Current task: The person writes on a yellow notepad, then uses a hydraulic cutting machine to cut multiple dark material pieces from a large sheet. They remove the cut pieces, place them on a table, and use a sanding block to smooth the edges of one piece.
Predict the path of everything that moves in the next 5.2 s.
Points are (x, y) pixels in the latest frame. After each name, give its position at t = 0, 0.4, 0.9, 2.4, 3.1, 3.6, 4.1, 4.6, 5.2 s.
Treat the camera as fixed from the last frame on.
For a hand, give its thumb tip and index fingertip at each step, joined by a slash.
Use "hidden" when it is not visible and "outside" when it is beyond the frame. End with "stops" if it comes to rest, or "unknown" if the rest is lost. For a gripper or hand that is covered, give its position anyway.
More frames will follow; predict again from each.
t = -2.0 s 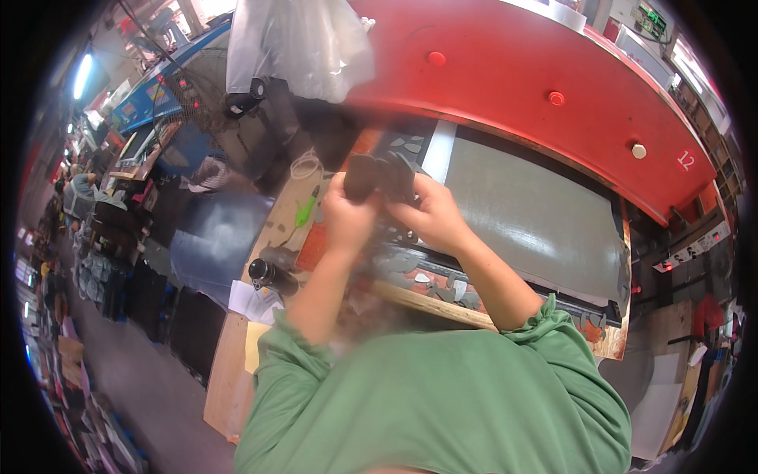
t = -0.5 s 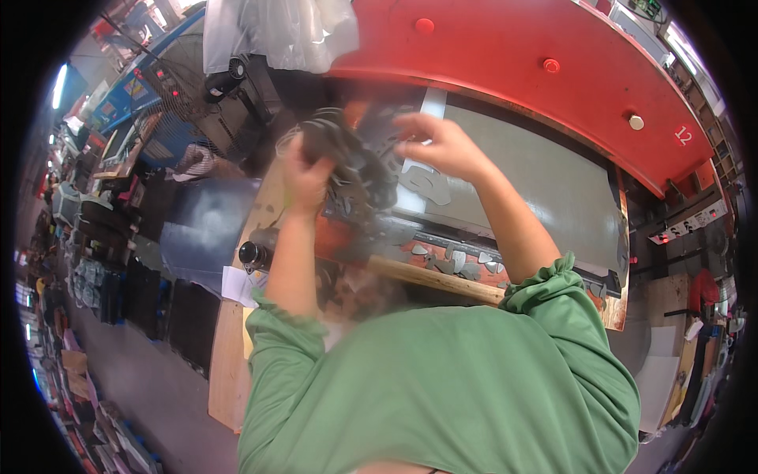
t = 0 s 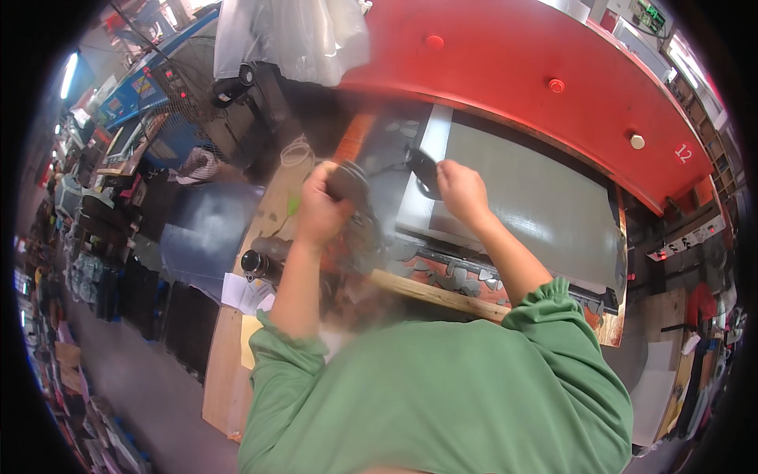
stack of dark perforated cut pieces: (359, 201) (402, 196) (379, 205) (346, 188) (366, 150) (409, 105) (421, 99) (410, 109) (412, 103)
left hand: (365, 191)/(347, 181) (401, 205)/(382, 196) (366, 180)/(351, 165) (336, 164)/(327, 141) (366, 134)/(341, 103) (394, 183)/(357, 123) (377, 158)/(377, 127) (362, 163)/(362, 121) (351, 153)/(349, 143)
right hand: (438, 174)/(439, 174) (436, 169)/(416, 158) (417, 186)/(422, 190) (423, 205)/(429, 185) (366, 153)/(364, 132) (440, 87)/(434, 73) (452, 72)/(448, 62) (439, 76)/(435, 70) (431, 71)/(434, 63)

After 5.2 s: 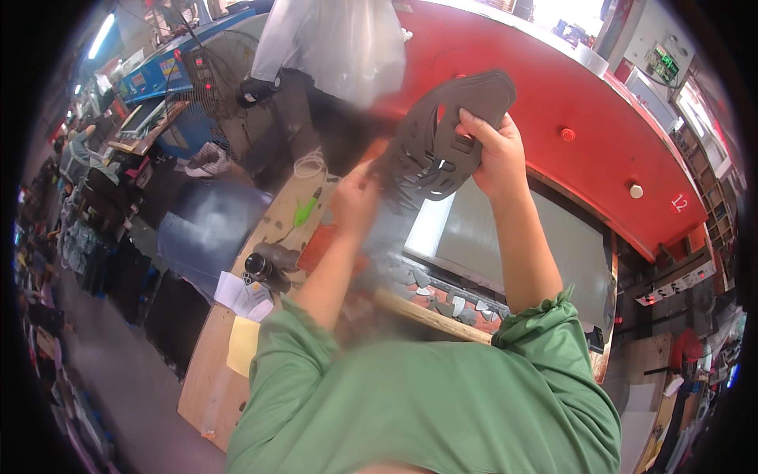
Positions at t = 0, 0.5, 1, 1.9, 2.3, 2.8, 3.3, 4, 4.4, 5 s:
stack of dark perforated cut pieces: (441, 137) (436, 140) (441, 134) (437, 148) (444, 143) (436, 148) (429, 148) (419, 145) stops
left hand: (374, 174)/(372, 164) (372, 170)/(372, 171) (394, 168)/(391, 166) (381, 176)/(383, 181) (398, 194)/(389, 191) (380, 202)/(383, 180) (395, 191)/(360, 147) (388, 204)/(381, 185) (389, 217)/(380, 190) (370, 193)/(375, 194)
right hand: (466, 112)/(469, 105) (464, 107)/(467, 104) (465, 104)/(469, 102) (463, 116)/(468, 112) (468, 111)/(470, 110) (474, 109)/(479, 118) (446, 105)/(452, 114) (442, 98)/(440, 99) (447, 97)/(455, 108) (441, 109)/(442, 111)

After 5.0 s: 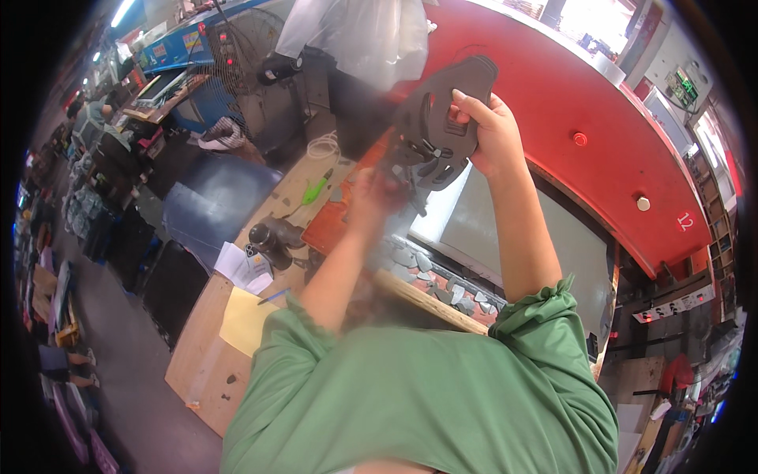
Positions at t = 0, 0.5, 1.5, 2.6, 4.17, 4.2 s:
stack of dark perforated cut pieces: (436, 130) (433, 136) (260, 309) (283, 376) (275, 367) (275, 367)
bunch of dark lattice-shaped scraps: hidden hidden (301, 272) (301, 272) (313, 260) (314, 259)
left hand: (381, 172)/(386, 173) (386, 183)/(384, 183) (284, 422)/(285, 420) (292, 404)/(273, 410) (318, 337)/(305, 331) (321, 329)/(309, 322)
right hand: (458, 93)/(458, 95) (458, 100)/(460, 104) (270, 316)/(267, 309) (333, 348)/(331, 343) (326, 303)/(320, 279) (328, 302)/(320, 278)

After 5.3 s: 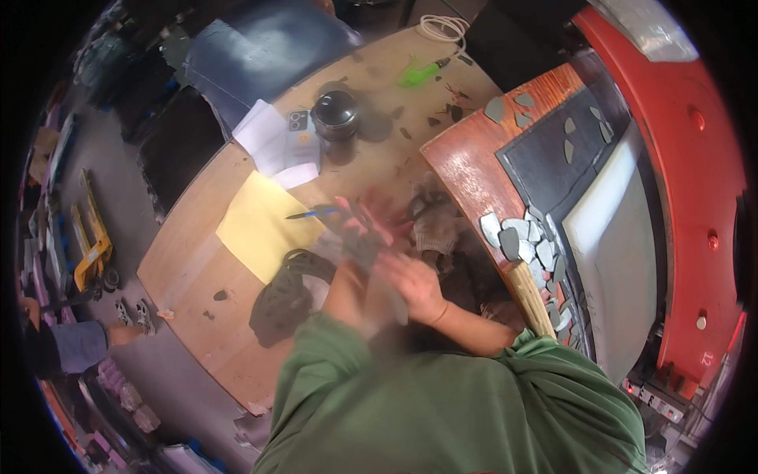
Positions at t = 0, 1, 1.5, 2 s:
bunch of dark lattice-shaped scraps: (365, 241) (517, 384) (534, 446) (576, 432)
left hand: (339, 198)/(382, 189) (478, 347)/(480, 337) (524, 422)/(519, 424) (541, 432)/(536, 429)
right hand: (391, 282)/(378, 265) (496, 387)/(502, 371) (503, 434)/(512, 421) (559, 426)/(557, 419)

